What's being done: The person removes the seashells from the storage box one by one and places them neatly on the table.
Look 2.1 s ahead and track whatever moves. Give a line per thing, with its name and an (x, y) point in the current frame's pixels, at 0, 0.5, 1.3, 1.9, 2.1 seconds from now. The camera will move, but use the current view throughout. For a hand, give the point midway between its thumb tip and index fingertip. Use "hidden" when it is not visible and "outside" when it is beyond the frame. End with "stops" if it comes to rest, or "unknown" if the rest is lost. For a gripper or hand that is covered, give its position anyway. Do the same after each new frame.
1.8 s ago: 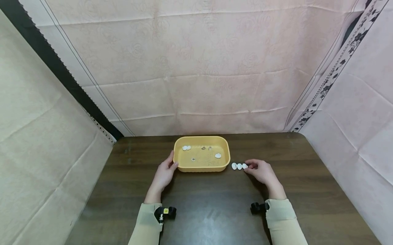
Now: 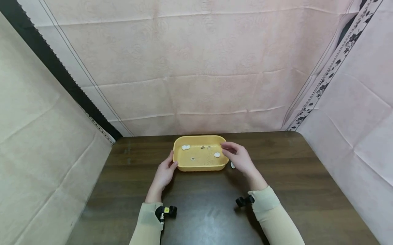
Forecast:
right hand: (220, 148) (208, 147) (206, 147) (202, 149) unknown

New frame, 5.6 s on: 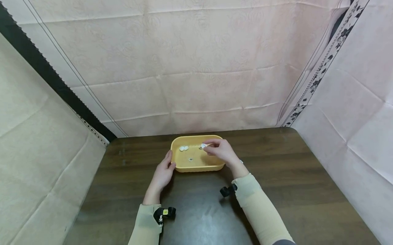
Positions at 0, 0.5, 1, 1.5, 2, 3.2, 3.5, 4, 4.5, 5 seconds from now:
white seashell: (203, 146) (216, 144) (242, 151) (249, 159) (247, 162) stops
right hand: (202, 147) (214, 144) (239, 150) (247, 156) (246, 160) (245, 165) stops

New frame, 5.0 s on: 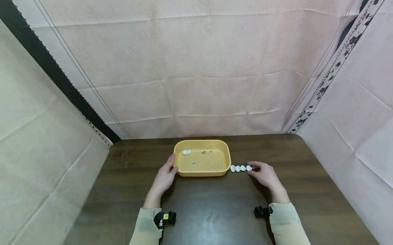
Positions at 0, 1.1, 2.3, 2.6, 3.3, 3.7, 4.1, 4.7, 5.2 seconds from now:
white seashell: (189, 152) (189, 152) (189, 152) (188, 152) (188, 152) (190, 150) (195, 147) (239, 146) (258, 162)
right hand: (246, 168) (207, 152) (188, 152) (188, 153) (188, 154) (189, 150) (192, 147) (238, 145) (255, 159)

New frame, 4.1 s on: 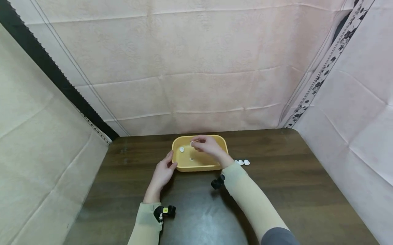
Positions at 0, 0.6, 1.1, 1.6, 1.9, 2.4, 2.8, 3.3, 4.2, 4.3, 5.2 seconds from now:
white seashell: (192, 144) (236, 142) (255, 157) (253, 161) stops
right hand: (190, 143) (235, 141) (252, 154) (251, 160) (251, 161) (251, 161) (251, 163) (251, 163) (204, 147) (197, 149) (182, 149)

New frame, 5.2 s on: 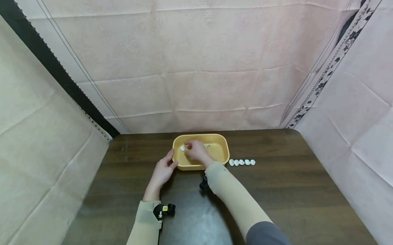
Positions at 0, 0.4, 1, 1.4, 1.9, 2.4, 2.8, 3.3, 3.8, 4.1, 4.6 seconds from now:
white seashell: (182, 148) (182, 148) (182, 149) (181, 149) (182, 151) (183, 148) (197, 141) (229, 144) (257, 157) (259, 162) (258, 162)
right hand: (183, 148) (181, 148) (180, 150) (179, 150) (181, 151) (182, 147) (195, 141) (228, 142) (254, 156) (257, 160) (256, 161)

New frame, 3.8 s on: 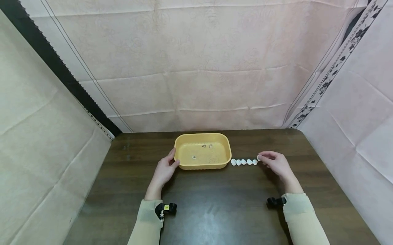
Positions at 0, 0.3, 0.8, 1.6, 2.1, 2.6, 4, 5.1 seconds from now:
right hand: (257, 156) (260, 160) (259, 161) (259, 162) (256, 154) (219, 147) (192, 158) (191, 155)

